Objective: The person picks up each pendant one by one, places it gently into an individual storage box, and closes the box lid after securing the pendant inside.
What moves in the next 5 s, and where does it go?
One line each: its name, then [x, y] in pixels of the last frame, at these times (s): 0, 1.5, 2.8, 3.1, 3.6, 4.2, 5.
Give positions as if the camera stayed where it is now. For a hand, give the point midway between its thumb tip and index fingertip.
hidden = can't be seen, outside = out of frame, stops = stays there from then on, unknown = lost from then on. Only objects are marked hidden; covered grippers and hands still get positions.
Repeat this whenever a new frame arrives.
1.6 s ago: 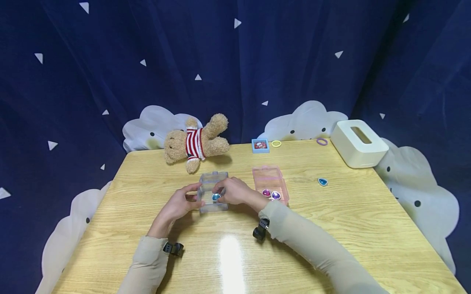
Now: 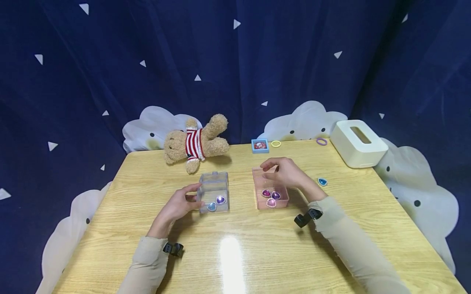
blue teardrop gem pendant: [322, 181] [322, 180] [305, 172] [291, 170] [264, 174] [237, 182] [216, 195]
right hand: [265, 172] [322, 179] [305, 173] [292, 172] [266, 177] [239, 183] [217, 196]

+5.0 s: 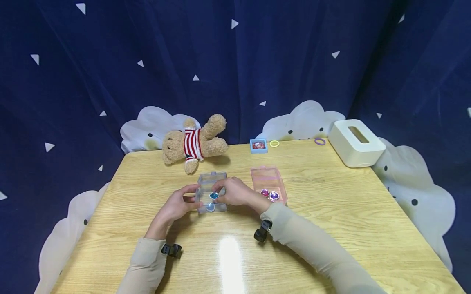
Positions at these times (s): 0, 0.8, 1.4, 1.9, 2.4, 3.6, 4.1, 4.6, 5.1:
right hand: [216, 197] [214, 198] [216, 195] [222, 185] [227, 179] [226, 173] [228, 171] [226, 171] [225, 178]

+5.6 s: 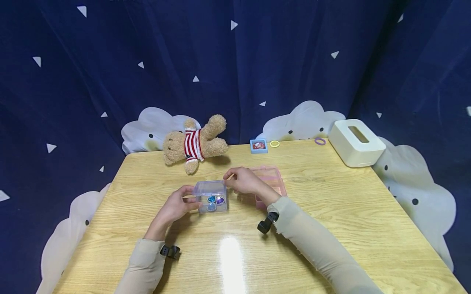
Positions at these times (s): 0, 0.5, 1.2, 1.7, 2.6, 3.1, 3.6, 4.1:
left hand: [202, 197] [202, 196] [202, 195] [202, 194] [225, 183] [250, 190] [260, 193] [260, 192]
right hand: [225, 181] [226, 182] [226, 184] [227, 182] [264, 165] [275, 165] [280, 168] [281, 173]

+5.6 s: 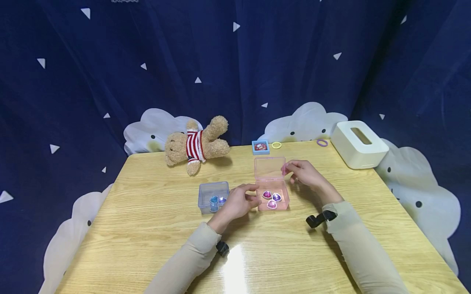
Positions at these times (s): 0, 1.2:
right hand: [286, 168] [286, 181]

